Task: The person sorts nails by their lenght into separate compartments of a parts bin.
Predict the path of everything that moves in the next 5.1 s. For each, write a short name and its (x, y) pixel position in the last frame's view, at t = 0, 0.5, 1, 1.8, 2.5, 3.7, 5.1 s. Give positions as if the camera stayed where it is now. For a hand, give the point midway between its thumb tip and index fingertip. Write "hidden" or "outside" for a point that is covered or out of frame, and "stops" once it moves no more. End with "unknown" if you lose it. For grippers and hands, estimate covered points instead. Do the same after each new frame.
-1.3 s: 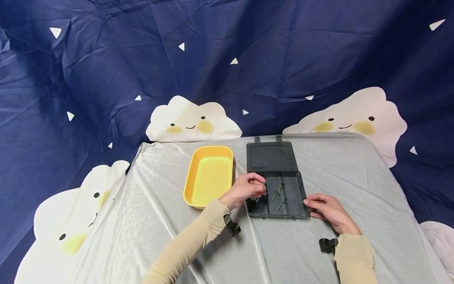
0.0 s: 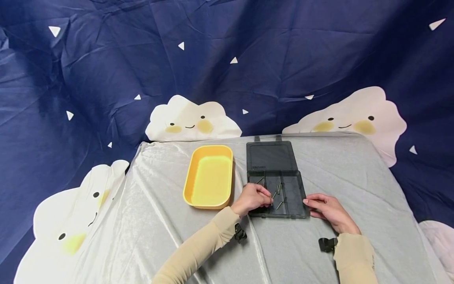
left hand: (277, 199) (277, 200) (276, 199) (266, 183) (256, 166) (253, 169) (252, 162)
right hand: (308, 199) (308, 199) (308, 199) (309, 199) (312, 188) (302, 167) (302, 165)

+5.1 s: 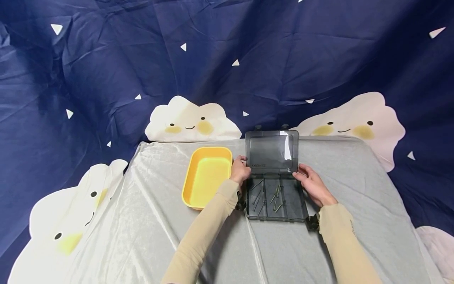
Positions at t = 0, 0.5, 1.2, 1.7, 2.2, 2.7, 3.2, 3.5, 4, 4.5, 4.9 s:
dark translucent parts bin lid: (272, 151) (273, 151) (275, 155) (276, 161) (277, 168) (277, 174) (276, 176) (277, 178) (277, 181) (278, 187) (278, 190)
left hand: (252, 164) (255, 160) (252, 143) (257, 152) (261, 164) (263, 175) (263, 181) (265, 184) (270, 191) (274, 204) (272, 209)
right hand: (301, 168) (305, 166) (310, 159) (311, 152) (304, 164) (300, 177) (300, 180) (300, 184) (301, 190) (300, 205) (299, 213)

